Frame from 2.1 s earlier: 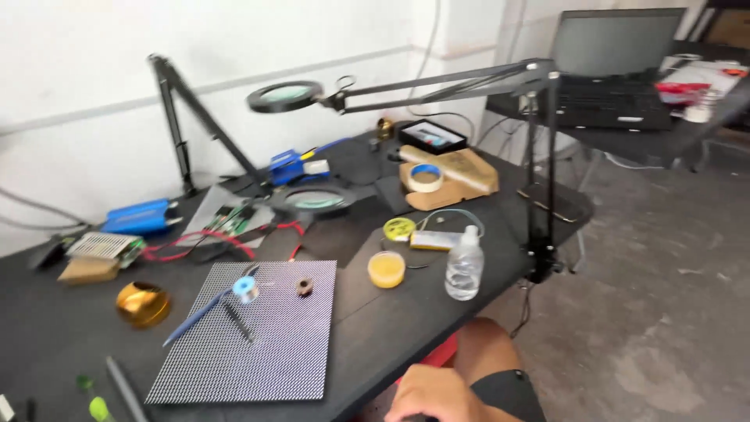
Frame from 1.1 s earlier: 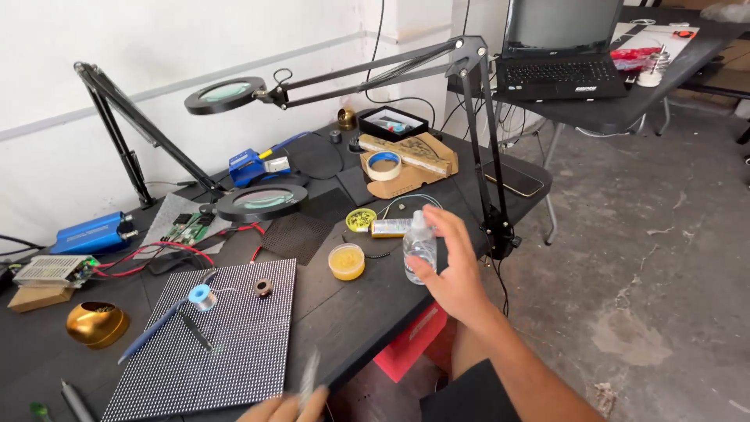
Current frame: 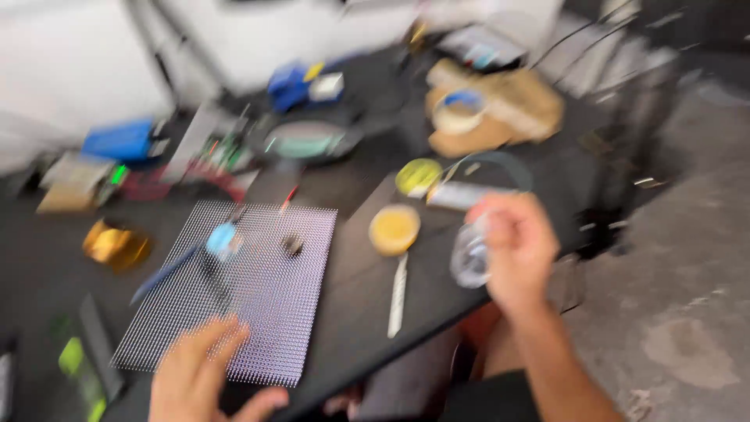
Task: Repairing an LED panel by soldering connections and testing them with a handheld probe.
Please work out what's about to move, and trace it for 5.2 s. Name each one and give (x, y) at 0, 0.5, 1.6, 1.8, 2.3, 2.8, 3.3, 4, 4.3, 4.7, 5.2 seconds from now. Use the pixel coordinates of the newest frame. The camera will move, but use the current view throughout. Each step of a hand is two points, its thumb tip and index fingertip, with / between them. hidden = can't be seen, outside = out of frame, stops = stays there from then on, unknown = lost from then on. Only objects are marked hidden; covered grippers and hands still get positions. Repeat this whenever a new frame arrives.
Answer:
clear spray bottle: (472, 253) (469, 254) (465, 245) (463, 247) (378, 286) (369, 284) (373, 268) (464, 229) stops
blue toothbrush: (173, 267) (173, 267) (153, 246) (163, 219) (254, 249) (261, 260) (273, 267) (286, 277) (287, 274) (288, 282) (283, 266)
square LED panel: (234, 293) (241, 292) (255, 291) stops
left hand: (284, 369)/(257, 325) (240, 382)/(210, 346) (128, 282)/(120, 281) (129, 266)/(134, 252) (220, 237)/(198, 266) (224, 252)/(203, 279) (242, 255)/(220, 282) (269, 252)/(245, 272) (268, 249)/(245, 269) (267, 248)/(246, 267) (264, 241)/(244, 264)
right hand: (496, 219)/(482, 218) (477, 212)/(480, 206) (439, 254)/(466, 203) (424, 272)/(436, 228) (354, 300)/(312, 270) (348, 303)/(309, 272) (357, 292)/(321, 258) (429, 222)/(477, 181) (428, 227)/(473, 183) (428, 228)/(467, 183) (428, 230)/(466, 184)

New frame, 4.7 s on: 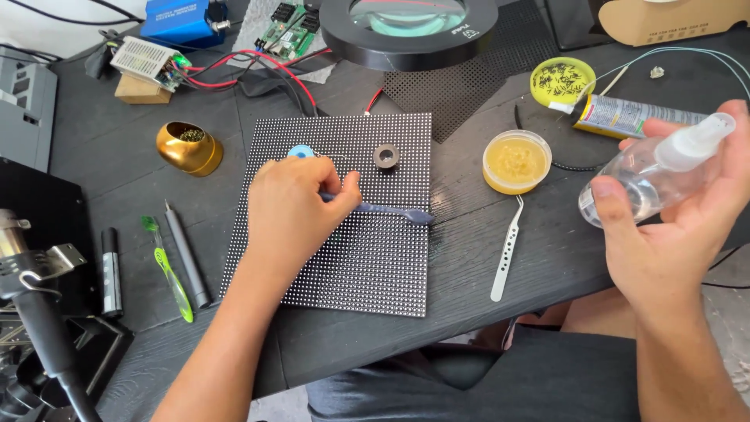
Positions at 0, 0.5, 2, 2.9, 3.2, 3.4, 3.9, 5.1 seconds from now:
clear spray bottle: (647, 176) (648, 173) (477, 234) (668, 184) (654, 187) stops
blue toothbrush: (371, 209) (366, 190) (341, 202) (368, 207) (367, 208) (372, 203) (373, 189) (385, 200)
left hand: (352, 173)/(326, 196) (349, 164)/(323, 192) (314, 173)/(289, 206) (353, 175)/(321, 204) (351, 178)/(320, 207) (354, 176)/(324, 205) (350, 167)/(323, 189) (353, 166)/(334, 191)
right hand: (604, 178)/(732, 111) (603, 181)/(737, 114) (451, 274)/(397, 235) (613, 214)/outside (398, 416)/(386, 344) (376, 387)/(348, 317) (390, 368)/(353, 298) (387, 367)/(352, 298)

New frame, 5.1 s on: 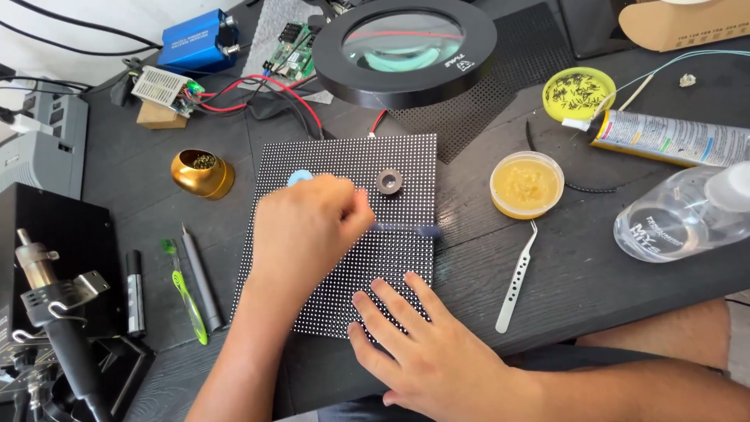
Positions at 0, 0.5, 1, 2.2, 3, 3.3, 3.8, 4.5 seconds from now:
blue toothbrush: (387, 227) (387, 237) (378, 227) (322, 178) (233, 184) (242, 190) (236, 201) (236, 201)
left hand: (353, 193)/(334, 220) (352, 199)/(328, 225) (346, 197)/(330, 220) (272, 164)/(258, 212) (230, 206)/(216, 207) (235, 210)/(228, 213) (260, 217)/(231, 220) (261, 220)/(232, 217)
right hand: (392, 397)/(354, 329) (390, 400)/(352, 328) (390, 401)/(352, 329) (386, 399)/(353, 328) (354, 364)/(345, 326) (358, 348)/(340, 332) (363, 418)/(347, 387) outside

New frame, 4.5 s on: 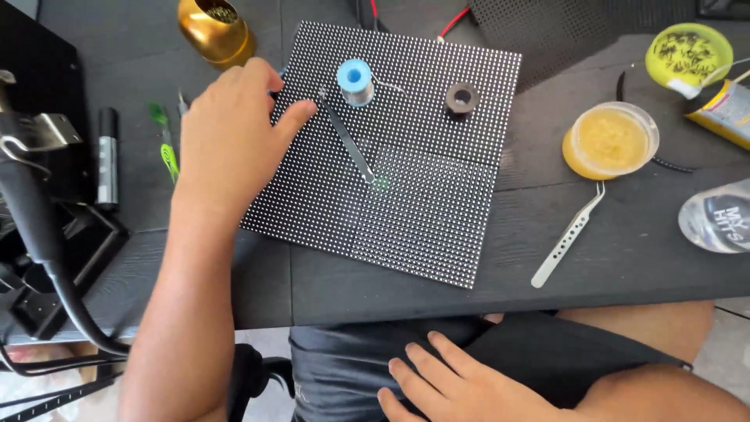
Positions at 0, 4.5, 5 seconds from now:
square LED panel: (384, 152) (384, 152) (399, 146)

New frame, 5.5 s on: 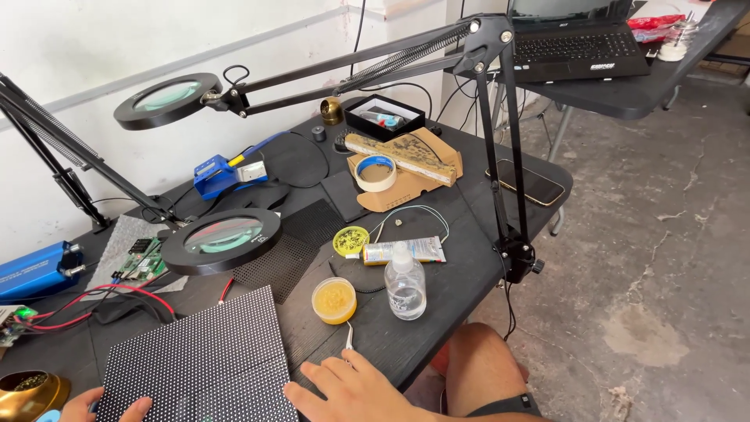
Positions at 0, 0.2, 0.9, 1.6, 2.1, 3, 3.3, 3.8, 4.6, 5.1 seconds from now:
square LED panel: (199, 368) (199, 367) outside outside (253, 402) (245, 396) (225, 413) (217, 361) stops
gray pen-style electric screwdriver: hidden hidden outside outside outside outside outside outside (369, 400) (379, 383)
left hand: (148, 384)/(93, 395) (150, 382)/(96, 394) (140, 404)/(95, 414) (137, 407)/(93, 407) (134, 408)/(92, 421) outside outside outside/(311, 414) (292, 390)/(308, 369) (360, 376)/(337, 354)
right hand: (303, 399)/(291, 388) (304, 398)/(290, 393) outside/(286, 415) outside/(290, 410) outside/(289, 398) outside/(302, 397) outside/(316, 386) outside (399, 413)/(377, 383) (381, 399)/(377, 370)

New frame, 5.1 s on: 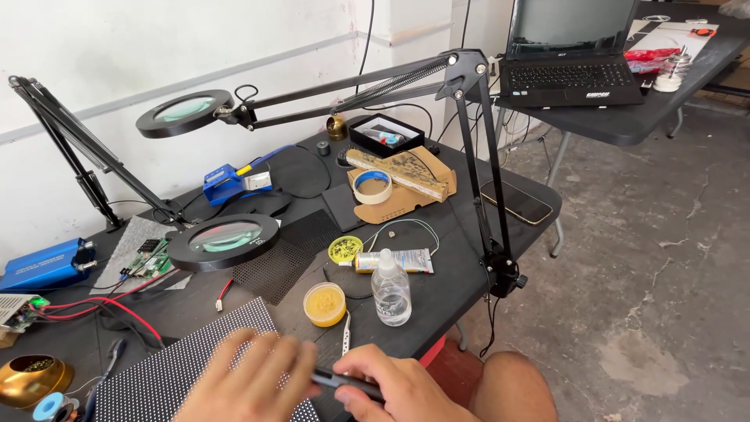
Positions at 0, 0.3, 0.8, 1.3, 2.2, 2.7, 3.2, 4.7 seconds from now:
square LED panel: (199, 369) (199, 369) (199, 369) (199, 369) (200, 416) (195, 421) stops
gray pen-style electric screwdriver: (340, 382) (353, 377) (326, 342) (302, 315) (182, 250) (236, 273) (241, 280) (241, 290)
left hand: (319, 372)/(302, 351) (316, 359)/(314, 355) (319, 347)/(292, 340) (286, 346)/(250, 342) (208, 267)/(182, 228) (255, 306)/(216, 240) (259, 308)/(231, 248) (241, 313)/(240, 261)
right hand: (342, 397)/(342, 371) (337, 376)/(344, 358) (351, 336)/(351, 322) (339, 299)/(340, 289) (240, 415)/(216, 418) outside outside outside

